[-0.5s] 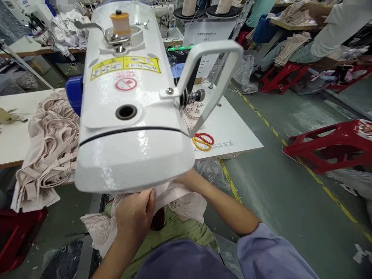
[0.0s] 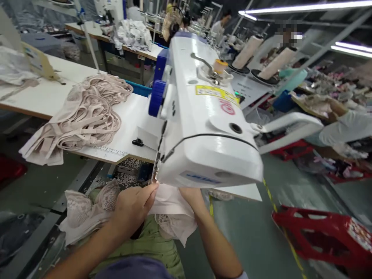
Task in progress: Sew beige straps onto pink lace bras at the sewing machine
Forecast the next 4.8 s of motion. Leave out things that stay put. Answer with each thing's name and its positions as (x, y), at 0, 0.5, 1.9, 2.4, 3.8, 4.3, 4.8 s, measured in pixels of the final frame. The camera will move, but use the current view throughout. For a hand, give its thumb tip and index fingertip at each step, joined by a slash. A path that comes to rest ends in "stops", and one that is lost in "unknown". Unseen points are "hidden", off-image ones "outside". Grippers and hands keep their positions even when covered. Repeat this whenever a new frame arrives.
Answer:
pink lace bra: (173, 211) (170, 216) (165, 244) (151, 241) hidden (173, 223) (179, 255)
beige strap: hidden hidden hidden hidden (212, 136) (185, 211) (180, 217)
left hand: (154, 191)/(156, 187) (155, 191)/(158, 190) (154, 229)/(150, 234) (148, 232)/(143, 243) unknown

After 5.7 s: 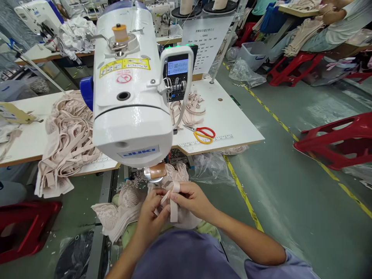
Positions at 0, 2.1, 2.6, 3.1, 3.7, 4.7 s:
pink lace bra: (177, 209) (163, 199) (164, 198) (166, 185) stops
left hand: (171, 204)/(172, 207) (154, 175)/(159, 173) (154, 176)/(158, 172) (151, 178)/(154, 176) (153, 180)/(157, 176) (165, 182)/(161, 167)

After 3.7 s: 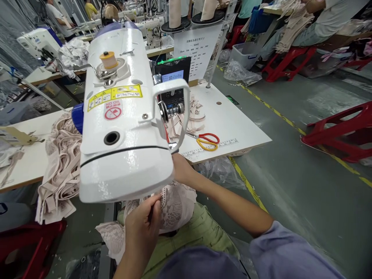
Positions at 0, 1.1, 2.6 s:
left hand: (157, 203)/(162, 195) (171, 202)/(165, 186) (157, 200)/(146, 187)
right hand: (160, 166)/(164, 168) (162, 167)/(158, 165) (169, 170)/(169, 168)

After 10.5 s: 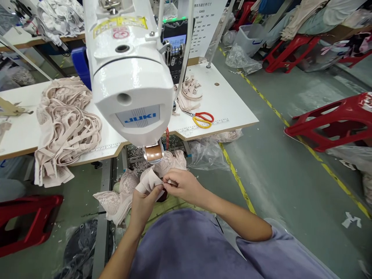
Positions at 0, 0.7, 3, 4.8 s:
pink lace bra: (150, 182) (151, 178) (145, 162) (149, 166)
left hand: (162, 184)/(163, 181) (164, 184)/(166, 176) (152, 172)/(155, 155) (158, 166)/(152, 151)
right hand: (166, 184)/(164, 186) (173, 181)/(172, 179) unknown

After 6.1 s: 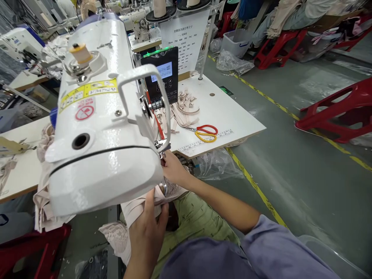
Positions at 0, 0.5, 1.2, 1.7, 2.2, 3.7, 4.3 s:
pink lace bra: (154, 198) (171, 213) (178, 225) (168, 222) (170, 212) (159, 226) (154, 225)
red and yellow scissors: (203, 133) (203, 133) (203, 133) (203, 133) (199, 133) (197, 226) (188, 223)
left hand: (161, 205)/(149, 185) (202, 241)/(180, 214) (172, 213)/(179, 228) (169, 217)/(173, 227) (163, 208)/(166, 219) (155, 216)/(160, 224) (156, 215)/(159, 225)
right hand: (152, 163)/(150, 157) (182, 202)/(182, 207) (178, 215)/(179, 216) (171, 217)/(170, 210) (203, 136)/(199, 132) (203, 247)/(188, 224) (186, 232)/(177, 217)

